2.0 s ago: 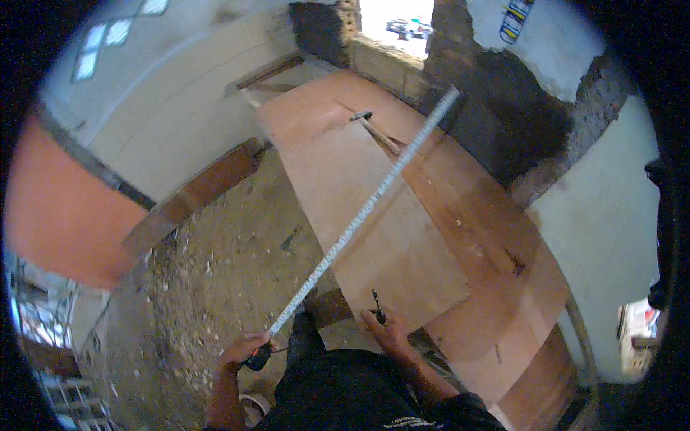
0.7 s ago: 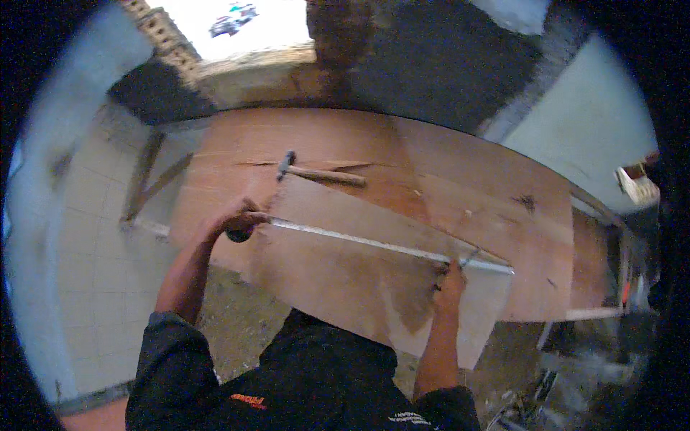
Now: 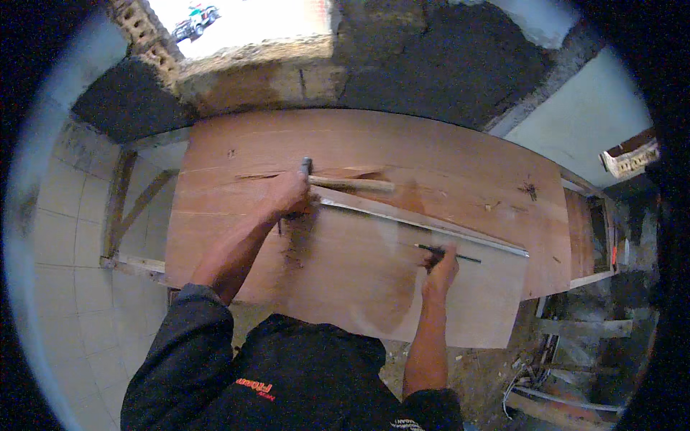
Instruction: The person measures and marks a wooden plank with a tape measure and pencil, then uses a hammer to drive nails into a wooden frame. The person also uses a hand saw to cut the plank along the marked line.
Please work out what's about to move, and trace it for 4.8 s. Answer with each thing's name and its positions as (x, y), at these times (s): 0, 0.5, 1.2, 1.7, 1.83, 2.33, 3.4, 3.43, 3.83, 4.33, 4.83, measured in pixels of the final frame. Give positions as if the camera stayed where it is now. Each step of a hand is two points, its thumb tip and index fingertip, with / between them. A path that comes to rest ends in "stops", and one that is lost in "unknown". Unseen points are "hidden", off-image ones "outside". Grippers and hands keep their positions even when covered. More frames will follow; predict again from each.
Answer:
black and red tape measure: (295, 209) (305, 201) (305, 200) (307, 201) (307, 200) (308, 201) (308, 200) (308, 200) (301, 199) (266, 250) (263, 271)
dark green pencil: (448, 253) (402, 196) (412, 190) (408, 197) (408, 198) (409, 200) (407, 206) (407, 207) (399, 201) (409, 259) (400, 282)
left hand: (313, 195)/(302, 177) (314, 197)/(303, 196) (310, 196)/(305, 195) (314, 196)/(305, 195) (315, 196)/(305, 195) (316, 195)/(304, 194) (312, 194)/(303, 196) (313, 194)/(303, 196) (310, 195)/(303, 169) (291, 238)/(277, 244) (289, 260)/(282, 261)
right hand: (452, 243)/(436, 246) (378, 191)/(378, 193) (385, 199)/(387, 201) (383, 202)/(387, 204) (381, 204)/(386, 205) (382, 204)/(385, 205) (381, 206)/(384, 205) (382, 206)/(385, 205) (375, 201)/(379, 200) (411, 249)/(418, 243) (397, 270)/(403, 269)

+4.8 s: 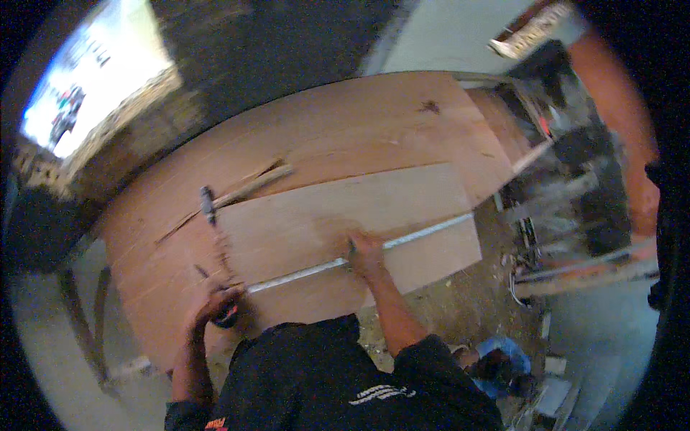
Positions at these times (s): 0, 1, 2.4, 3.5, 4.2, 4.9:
black and red tape measure: (225, 312) (241, 289) stops
dark green pencil: (351, 252) (322, 243) (316, 250) (315, 251) (336, 242) (349, 242)
left hand: (241, 289)/(236, 294) (246, 279)/(239, 282) stops
right hand: (343, 243)/(347, 240) (296, 257)/(299, 256) (292, 261)/(292, 257) (289, 262)/(290, 259) (311, 252)/(314, 250) (323, 253)/(324, 251)

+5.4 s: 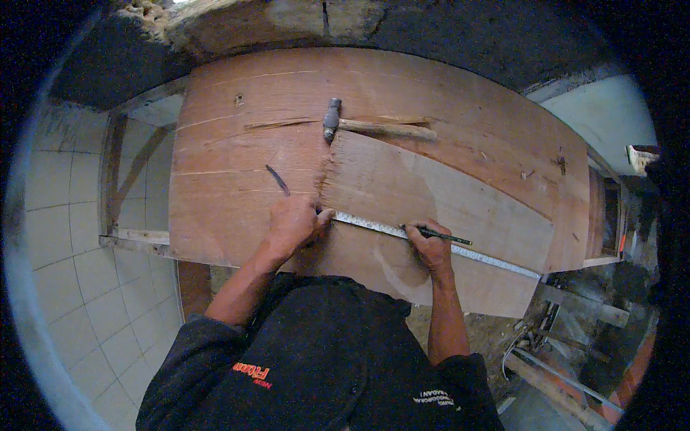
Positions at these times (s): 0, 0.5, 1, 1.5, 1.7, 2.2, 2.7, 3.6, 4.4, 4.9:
black and red tape measure: (318, 214) (318, 215) (319, 213) (290, 266) (286, 271) (290, 241) (316, 247) (322, 252) (316, 235) (326, 245)
dark green pencil: (439, 235) (437, 235) (437, 236) (464, 240) (448, 235) (434, 252) (401, 166) (426, 180) (385, 210) (555, 150)
left hand: (330, 214)/(317, 210) (328, 214)/(314, 214) (331, 215)/(317, 213) (332, 244)/(330, 223) (316, 261)/(309, 261) (292, 222)/(302, 225) (328, 240)/(336, 238) (336, 261)/(335, 244) (318, 227)/(332, 197) (325, 244)/(336, 214)
right hand: (410, 230)/(411, 229) (410, 231)/(411, 230) (410, 231)/(410, 231) (436, 224)/(429, 223) (414, 226)/(404, 226) (380, 259)/(370, 255) (379, 192)/(374, 177) (398, 188)/(402, 168) (367, 216)/(373, 218) (525, 135)/(531, 127)

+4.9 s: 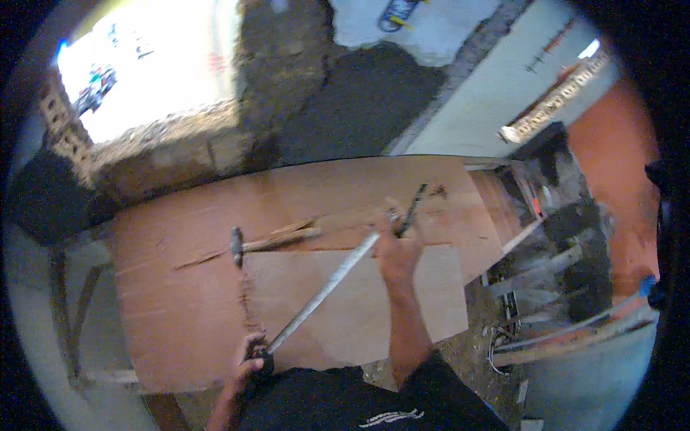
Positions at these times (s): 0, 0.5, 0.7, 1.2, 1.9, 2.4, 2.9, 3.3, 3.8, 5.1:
black and red tape measure: (262, 363) (244, 352) (216, 327) hidden hidden hidden hidden hidden hidden hidden
dark green pencil: (411, 211) (244, 300) (238, 283) (308, 348) (424, 406) (456, 399) (492, 384) (525, 350) hidden (511, 334)
long grey wooden plank: (537, 274) (537, 274) (537, 274) (537, 274) (537, 274) (537, 274) (537, 274) (537, 274) (537, 274) (551, 299)
left hand: (260, 364)/(260, 336) (231, 340)/(241, 320) (211, 314)/(211, 301) (190, 256)/(179, 244) (371, 311)/(374, 300) (478, 314)/(477, 305) (510, 300)/(509, 296) (534, 295)/(532, 292) (558, 264)/(555, 263) (584, 286)/(584, 285)
right hand: (379, 215)/(385, 203) (237, 313)/(240, 297) (235, 299)/(243, 273) (308, 362)/(312, 356) (424, 412)/(413, 408) (460, 396)/(447, 401) (493, 381)/(486, 390) (525, 346)/(519, 351) (512, 354)/(510, 357) (514, 333)/(511, 326)

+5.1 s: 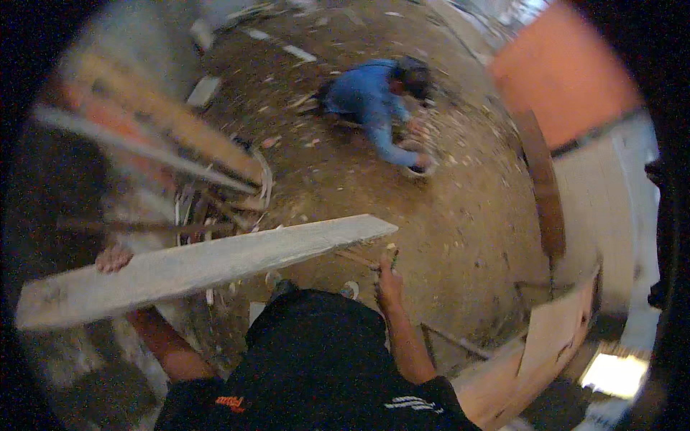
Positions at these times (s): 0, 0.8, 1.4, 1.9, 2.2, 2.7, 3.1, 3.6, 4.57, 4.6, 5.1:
dark green pencil: (392, 262) (490, 266) (489, 267) (480, 261) (486, 246) (536, 253) (545, 260) (531, 263) (488, 333) (487, 334) (461, 331)
long grey wooden plank: (205, 267) (379, 221) (423, 226) (408, 185) (437, 161) (559, 183) (582, 217) (546, 233) (495, 295) (495, 294) (489, 285)
left hand: (100, 265)/(102, 271) (261, 145)/(260, 152) (323, 131)/(323, 135) (395, 96)/(408, 104) (489, 106)/(495, 116) (583, 173)/(576, 180) (609, 201)/(603, 208) (598, 217)/(594, 229) (550, 289)/(544, 286) stops
right hand: (381, 259)/(375, 273) (485, 253)/(470, 260) (499, 253)/(486, 249) (482, 249)/(471, 250) (483, 237)/(476, 242) (539, 246)/(532, 247) (548, 251)/(545, 255) (532, 256)/(531, 266) (493, 325)/(485, 328) (491, 325)/(484, 328) (466, 319)/(459, 325)

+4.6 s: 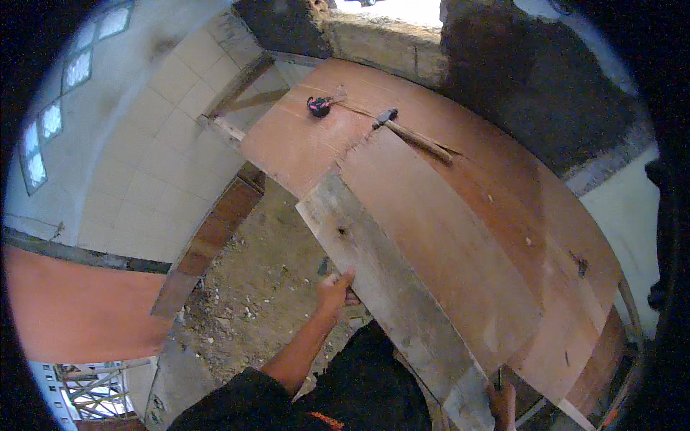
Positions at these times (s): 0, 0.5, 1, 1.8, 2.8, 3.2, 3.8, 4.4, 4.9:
dark green pencil: (500, 379) (497, 378) (499, 375) (498, 376) (501, 368) (512, 366) (512, 363) (512, 380) (514, 381)
long grey wooden plank: (398, 294) (394, 290) (395, 290) (398, 290) (423, 333) (431, 333) (429, 332) (416, 312) (416, 305)
left hand: (351, 272)/(353, 281) (352, 269)/(349, 284) (355, 264)/(352, 282) (359, 263)/(343, 278) (293, 194)/(294, 184) (300, 198)/(299, 190) (293, 199)/(293, 190) (318, 207)/(315, 200) (323, 209)/(318, 199)
right hand: (488, 385)/(493, 383) (485, 391)/(491, 381) (488, 383)/(492, 379) (488, 384)/(490, 381) (490, 378)/(492, 381) (499, 373)/(504, 373) (500, 370)/(509, 362) (501, 389)/(509, 376) (502, 392)/(510, 381)

